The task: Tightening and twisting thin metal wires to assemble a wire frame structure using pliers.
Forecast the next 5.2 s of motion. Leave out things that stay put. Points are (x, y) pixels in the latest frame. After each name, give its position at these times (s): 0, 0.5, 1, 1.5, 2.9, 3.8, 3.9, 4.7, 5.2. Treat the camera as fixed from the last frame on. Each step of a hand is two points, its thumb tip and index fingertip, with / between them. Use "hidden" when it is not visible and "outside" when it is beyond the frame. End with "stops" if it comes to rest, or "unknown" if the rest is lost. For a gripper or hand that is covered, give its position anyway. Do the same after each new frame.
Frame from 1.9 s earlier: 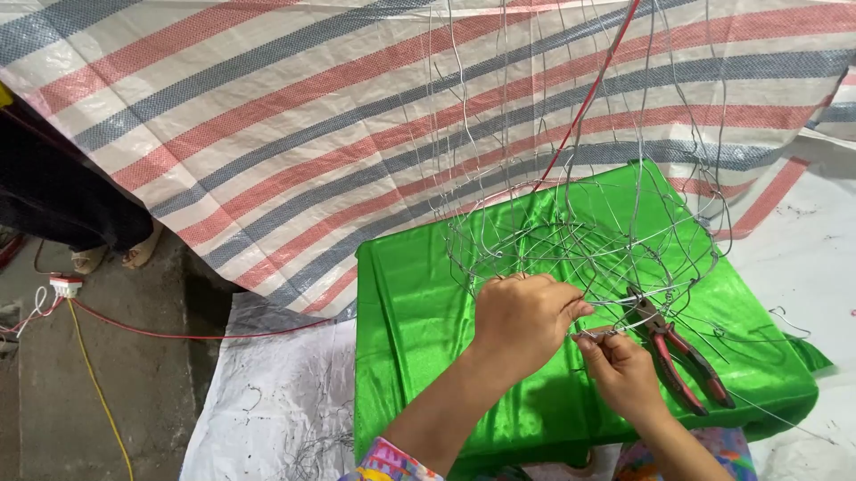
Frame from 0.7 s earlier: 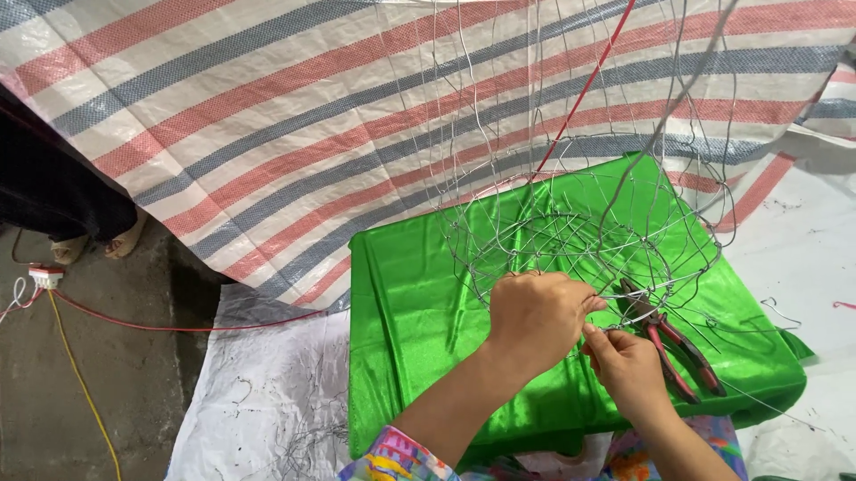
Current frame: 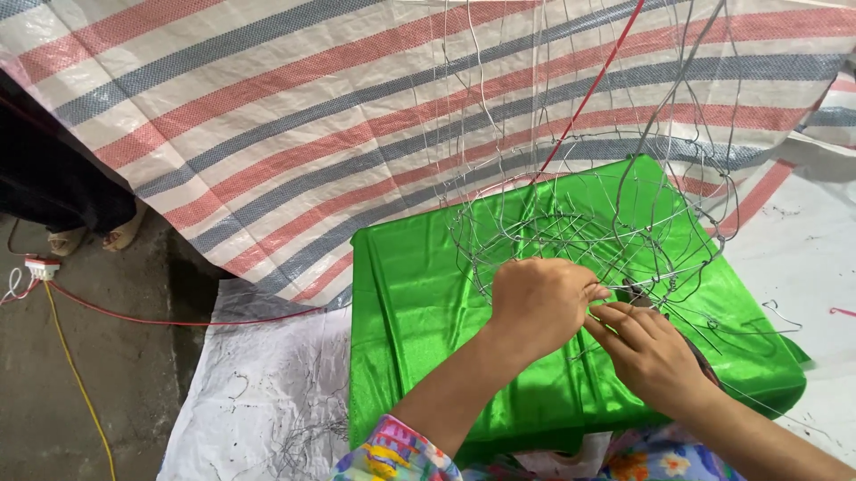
left hand: (602, 285)/(577, 303) (601, 285)/(578, 301) (601, 286)/(575, 303) (586, 286)/(580, 301) (589, 277)/(575, 294) (582, 278)/(578, 289) (583, 278)/(578, 288) (583, 287)/(580, 292) (584, 285)/(587, 285)
right hand: (614, 335)/(585, 318) (585, 337)/(583, 326) (585, 334)/(582, 326) (582, 340)/(589, 295) (586, 334)/(572, 316) (582, 329)/(575, 311) (581, 328)/(576, 311) (578, 326)/(580, 323) (585, 320)/(587, 318)

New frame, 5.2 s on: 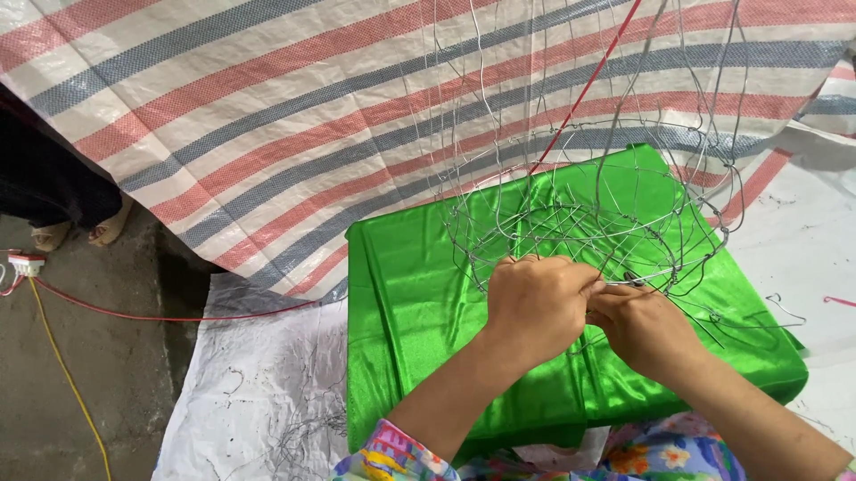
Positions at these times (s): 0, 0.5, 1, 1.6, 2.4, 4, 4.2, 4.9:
left hand: (590, 284)/(593, 283) (594, 283)/(580, 297) (581, 279)/(588, 284) (598, 285)/(586, 299) (609, 302)/(580, 311) (610, 296)/(602, 304) (625, 302)/(611, 311) (613, 299)/(598, 309)
right hand: (588, 317)/(589, 315) (587, 314)/(583, 310) (587, 318)/(585, 319) (611, 229)/(600, 186) (605, 159)/(607, 110) unknown

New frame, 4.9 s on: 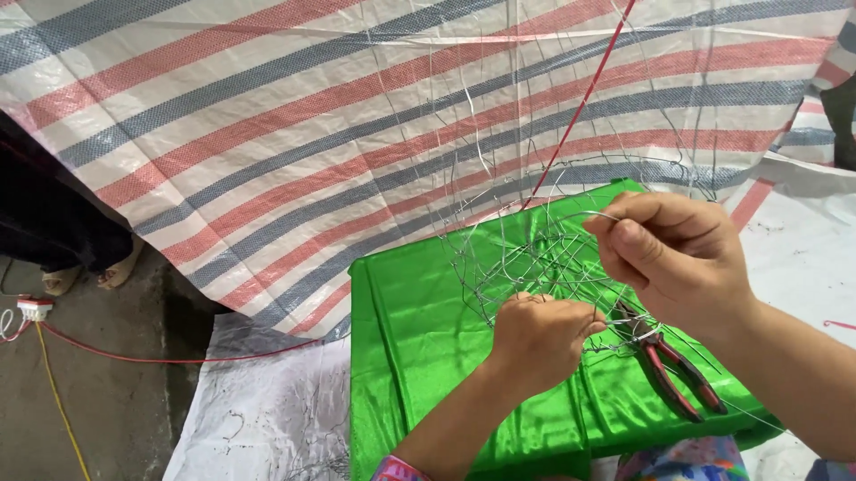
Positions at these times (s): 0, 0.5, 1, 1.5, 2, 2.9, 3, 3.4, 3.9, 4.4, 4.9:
silver wire basket frame: (575, 238) (586, 235) (584, 235) (590, 238) (592, 232) (592, 235) (590, 233) (592, 233) (593, 230) (581, 229) (594, 234)
left hand: (599, 318)/(587, 329) (599, 308)/(588, 320) (596, 303)/(591, 314) (598, 306)/(593, 319) (605, 301)/(602, 308) (611, 309)/(606, 319) (610, 309)/(606, 315) (617, 310)/(611, 317) (622, 308)/(614, 313) (609, 289)/(593, 290) (625, 289)/(621, 274)
right hand: (619, 236)/(595, 225) (655, 233)/(644, 234) (660, 300)/(665, 252) (628, 338)/(622, 325) (615, 401)/(608, 400) (646, 334)/(650, 303) (643, 333)/(659, 290) (630, 393)/(614, 345) (687, 399)/(658, 364) (661, 381)/(638, 363) (678, 385)/(655, 379)

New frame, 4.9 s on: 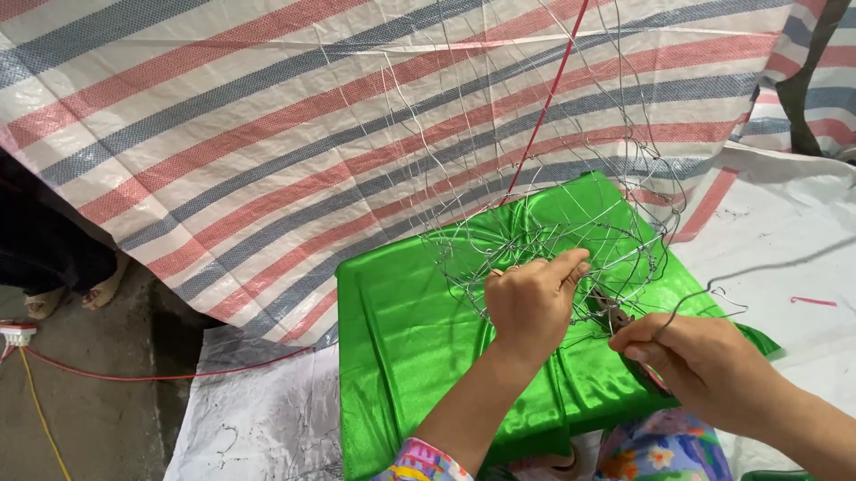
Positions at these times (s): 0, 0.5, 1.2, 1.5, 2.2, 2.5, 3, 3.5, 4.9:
silver wire basket frame: (555, 216) (561, 221) (554, 223) (548, 220) (544, 232) (543, 233) (542, 221) (548, 219) (550, 216)
left hand: (585, 265)/(581, 252) (591, 300)/(582, 258) (590, 306)/(580, 289) (583, 304)/(558, 308) (579, 323)/(570, 305) (580, 302)/(551, 325) (568, 289)/(559, 296) (575, 309)/(562, 293) (587, 294)/(579, 288)
right hand: (637, 348)/(618, 345) (653, 291)/(638, 299) (627, 205)/(605, 227) (607, 188)/(573, 210) (536, 87)/(512, 101) (511, 141)/(506, 157) (565, 327)/(568, 310) (573, 319)/(573, 312) (592, 316)/(595, 289)

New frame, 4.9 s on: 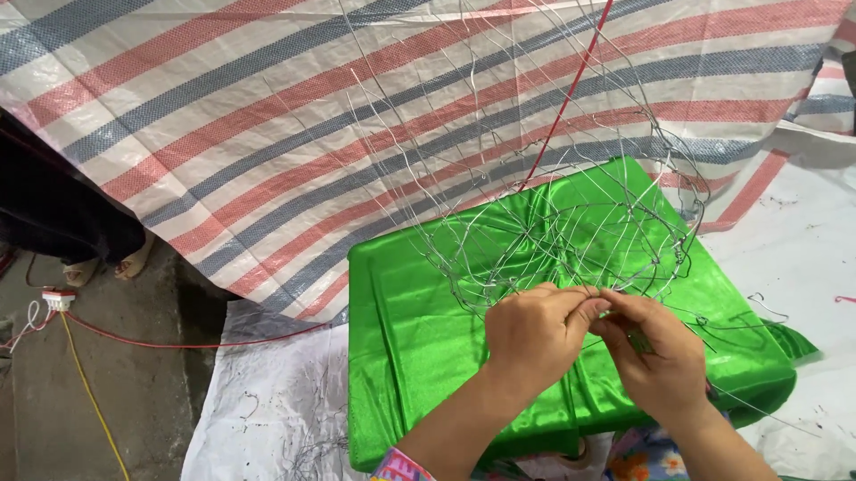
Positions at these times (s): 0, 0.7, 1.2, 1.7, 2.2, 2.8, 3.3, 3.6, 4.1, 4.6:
silver wire basket frame: (564, 214) (549, 207) (551, 205) (557, 202) (556, 200) (562, 197) (565, 196) (566, 196) (567, 201) (558, 199)
red and black pliers: hidden (648, 334) (654, 330) (670, 381) (631, 394) (621, 366) (624, 353) (620, 352) (614, 353) (629, 351)
left hand: (600, 302)/(592, 294) (570, 282)/(565, 276) (565, 283)/(568, 284) (567, 282)/(566, 285) (562, 282)/(556, 282) (570, 281)/(558, 282) (571, 277)/(555, 283) (573, 271)/(560, 276) (573, 276)/(560, 280) (584, 278)/(567, 288)
right hand: (606, 324)/(610, 295) (635, 353)/(659, 323) (660, 342)/(667, 339) (683, 402)/(660, 400) (638, 415)/(612, 389) (620, 399)/(621, 347) (630, 384)/(629, 333) (630, 382)/(626, 334) (620, 379)/(620, 333) (629, 377)/(634, 344)

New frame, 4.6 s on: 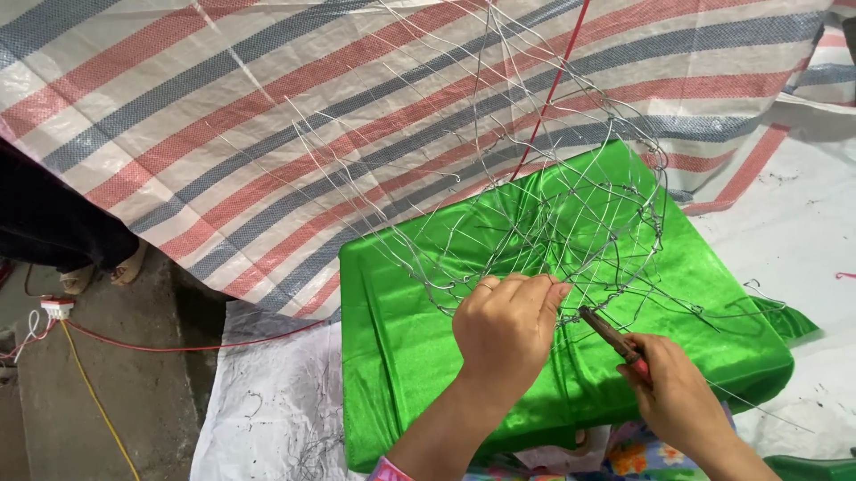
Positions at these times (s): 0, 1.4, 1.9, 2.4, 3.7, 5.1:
silver wire basket frame: (538, 200) (534, 216) (523, 218) (521, 224) (518, 222) (536, 236)
red and black pliers: (622, 347) (624, 373) (597, 369) (592, 366) (584, 404) (584, 404)
left hand: (566, 284)/(550, 294) (569, 291)/(549, 302) (550, 297)/(544, 298) (537, 297)/(536, 300) (534, 298)/(532, 302) (537, 308)/(538, 267)
right hand: (622, 374)/(627, 340) (632, 402)/(631, 390) (607, 391)/(604, 348) (600, 387)/(594, 339) (560, 316)/(556, 301) (554, 346)/(551, 338)

